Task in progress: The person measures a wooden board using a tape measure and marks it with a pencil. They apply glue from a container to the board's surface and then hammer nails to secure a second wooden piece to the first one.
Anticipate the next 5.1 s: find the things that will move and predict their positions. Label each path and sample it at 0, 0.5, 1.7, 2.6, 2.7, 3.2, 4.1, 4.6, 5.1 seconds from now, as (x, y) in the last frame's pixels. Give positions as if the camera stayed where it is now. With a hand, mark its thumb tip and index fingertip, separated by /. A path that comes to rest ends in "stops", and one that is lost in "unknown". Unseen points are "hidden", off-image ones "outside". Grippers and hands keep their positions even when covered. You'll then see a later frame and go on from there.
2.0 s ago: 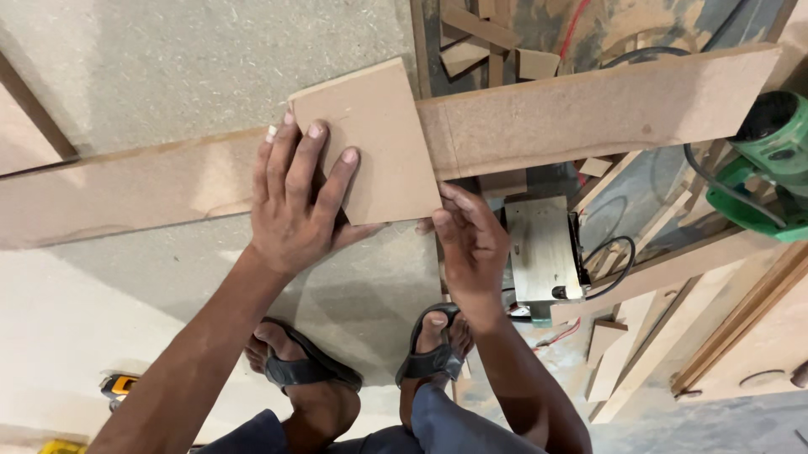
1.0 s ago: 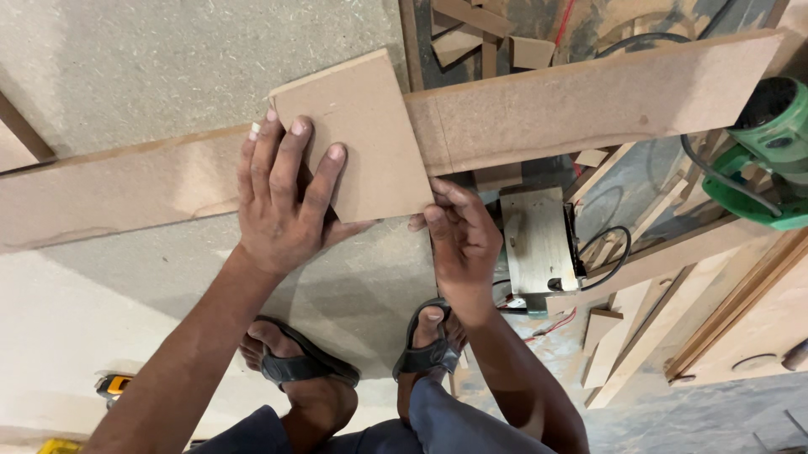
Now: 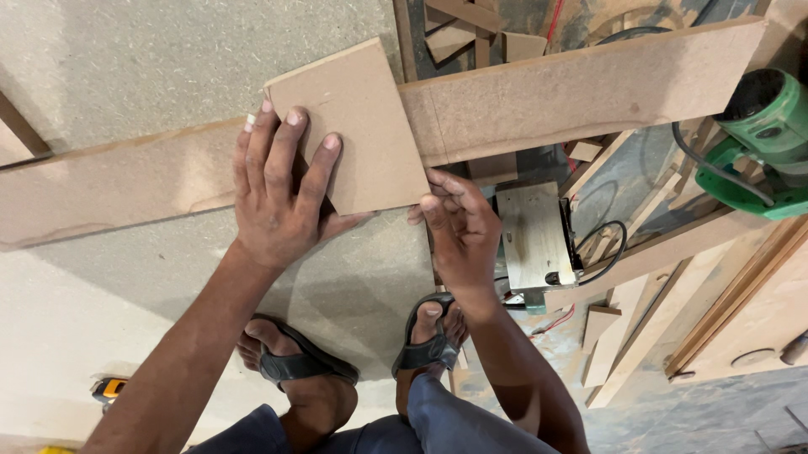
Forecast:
small square MDF block: (345, 127) (344, 127) (384, 130) (370, 131) (370, 130) (364, 141) stops
green circular saw: (764, 136) (764, 136) (764, 136) (764, 136) (764, 136) (764, 136) outside (622, 272) (587, 259)
left hand: (375, 216)/(338, 141) (374, 214)/(336, 139) (378, 110)/(363, 44) (387, 108)/(359, 33) (386, 110)/(358, 36) (386, 112)/(348, 32) stops
right hand: (428, 205)/(434, 176) (429, 204)/(434, 175) (595, 240)/(588, 217) (454, 208)/(449, 184) (490, 216)/(482, 195) (767, 195)/(738, 171) (710, 334)/(713, 306) (620, 342)/(635, 322) (567, 323)/(584, 312)

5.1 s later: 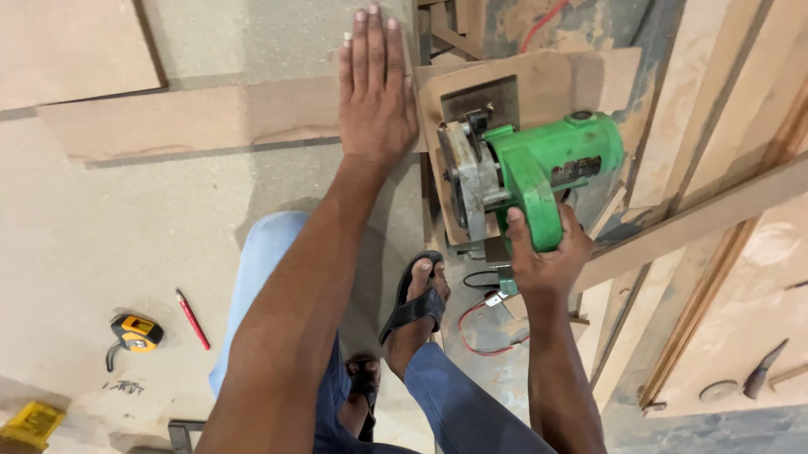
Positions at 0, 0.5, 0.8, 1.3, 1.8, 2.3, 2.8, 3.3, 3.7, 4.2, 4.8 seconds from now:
small square MDF block: (385, 98) (385, 97) (385, 96) (384, 97) (387, 95) (392, 91) (376, 133) (329, 254) (313, 256) stops
long MDF strip: (250, 115) (250, 115) (250, 115) (250, 115) (250, 115) (250, 115) (250, 115) (258, 95) (249, 128) (289, 165) (289, 152)
green circular saw: (524, 164) (520, 160) (519, 149) (520, 101) (527, 27) (612, 7) (660, 9) (625, 41) stops
left hand: (404, 81)/(388, 22) (404, 79)/(390, 21) (406, 79)/(390, 22) (406, 78)/(390, 21) (404, 76)/(390, 19) (407, 76)/(391, 17) (407, 123)/(386, 64) (326, 189)/(314, 146) outside (36, 120)/outside (12, 86)/outside
right hand: (513, 212)/(525, 210) (506, 209)/(517, 210) (507, 194)/(517, 194) (506, 145)/(514, 151) (527, 39)/(530, 41) outside (741, 33)/(706, 28) (413, 140)/(432, 91) (321, 171)/(328, 144) (304, 223)/(310, 161) (330, 202)/(326, 131)

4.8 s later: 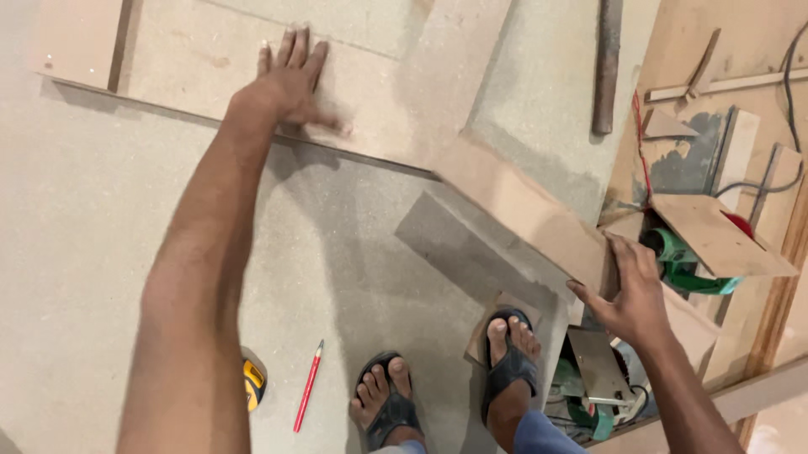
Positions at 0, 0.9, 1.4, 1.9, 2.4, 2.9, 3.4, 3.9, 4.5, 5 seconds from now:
long MDF strip: (568, 240) (347, 214) (356, 204) (350, 207) (349, 205) (351, 208) (338, 220) (351, 217) (349, 215) (339, 214)
left hand: (337, 132)/(326, 39) (267, 235)/(211, 252) (266, 218)/(208, 235) (278, 249)/(263, 194) (223, 242)/(218, 199) (235, 252)/(216, 195) (467, 248)/(490, 203) (469, 241)/(492, 200) (457, 242)/(480, 201) (398, 246)/(411, 203)
right hand: (573, 286)/(609, 233) (382, 249)/(369, 206) (377, 247)/(362, 202) (501, 241)/(510, 213) (499, 239)/(504, 215) (494, 242)/(512, 215) (501, 218)/(507, 204) (507, 221)/(519, 196) (510, 247)/(525, 219) (502, 241)/(507, 217)

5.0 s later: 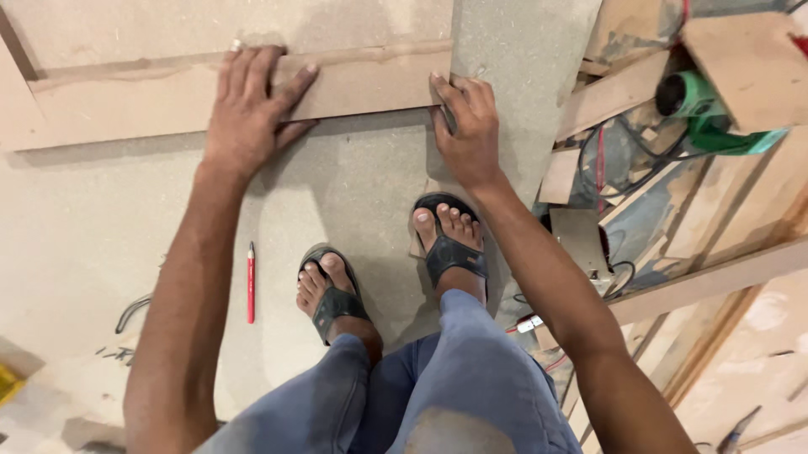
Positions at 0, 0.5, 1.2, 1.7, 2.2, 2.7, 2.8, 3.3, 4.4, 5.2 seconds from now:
long MDF strip: (246, 95) (270, 82) (250, 82) (250, 73) (259, 83) (258, 82) (255, 83) (173, 59) (152, 41) (125, 84)
left hand: (313, 128)/(314, 69) (150, 137)/(108, 86) (117, 140)/(83, 83) (98, 134)/(89, 82) (115, 146)/(78, 102) (108, 145)/(80, 104) (103, 143)/(80, 107) (56, 106)/outside (217, 148)/(180, 104) (216, 285)/(158, 285)
right hand: (438, 110)/(436, 75) (430, 114)/(425, 86) (429, 109)/(425, 82) (430, 109)/(426, 78) (431, 110)/(428, 79) (426, 106)/(419, 74) (425, 107)/(418, 75) (371, 110)/(373, 61) outside (274, 116)/(208, 56)

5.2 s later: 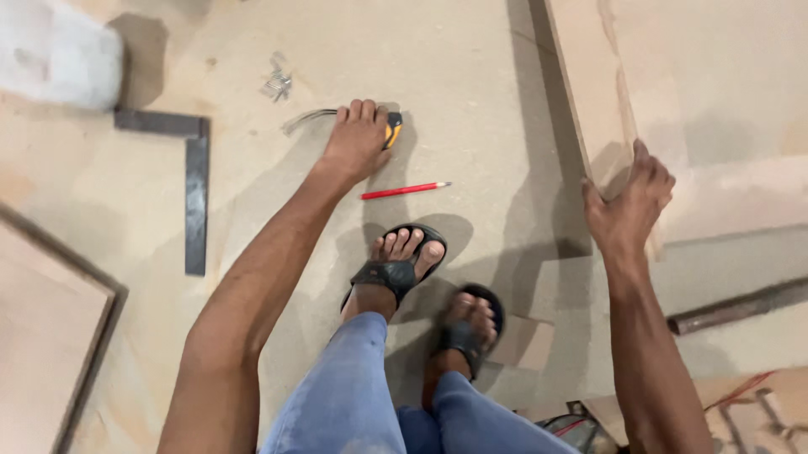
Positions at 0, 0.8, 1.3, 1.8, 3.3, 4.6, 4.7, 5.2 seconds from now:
long MDF strip: (596, 82) (446, 64) (440, 37) (389, 81) (375, 78) stops
ball-peen hammer: (751, 304) (751, 304) (751, 304) (751, 304) (441, 43) (429, 9) (429, 5) outside
yellow and black tape measure: (383, 129) (223, 189) (230, 192) stops
red pencil: (404, 190) (393, 166) (562, 101) stops
small steel nail: hidden hidden hidden hidden (258, 76) hidden hidden outside
left hand: (390, 153)/(381, 102) (259, 181)/(232, 145) (335, 164)/(336, 129) (409, 166)/(396, 118) (252, 77)/(249, 71) unknown
right hand: (583, 182)/(636, 139) (418, 185)/(396, 164) (482, 130)/(507, 98) (654, 200)/(712, 210) (434, 54)/(435, 83) (414, 22)/(415, 48) (416, 20)/(415, 45) (431, 26)/(425, 32)

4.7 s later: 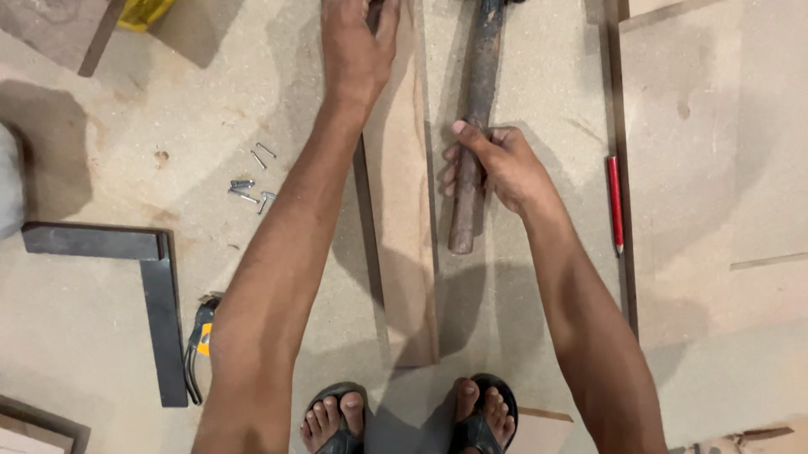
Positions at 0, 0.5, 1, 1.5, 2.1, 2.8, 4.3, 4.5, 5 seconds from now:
ball-peen hammer: (480, 107) (492, 105) (479, 63) (536, 26) (521, 33) (461, 71) (505, 106) (500, 79) (500, 62)
small steel nail: hidden hidden hidden hidden hidden hidden (249, 146) (282, 60) hidden
left hand: outside (398, 1)/outside (402, 13)/outside (405, 88)/(396, 36) (416, 145)/(411, 103) (415, 145)/(411, 101) (248, 153)/(247, 143) (270, 69)/(270, 53) outside
right hand: (460, 123)/(454, 147) (484, 140)/(470, 137) (493, 148)/(510, 118) (513, 149)/(539, 120) (500, 155)/(528, 132) (469, 136)/(486, 131) (476, 137)/(477, 147) (474, 112)/(474, 123) (471, 93)/(469, 107)

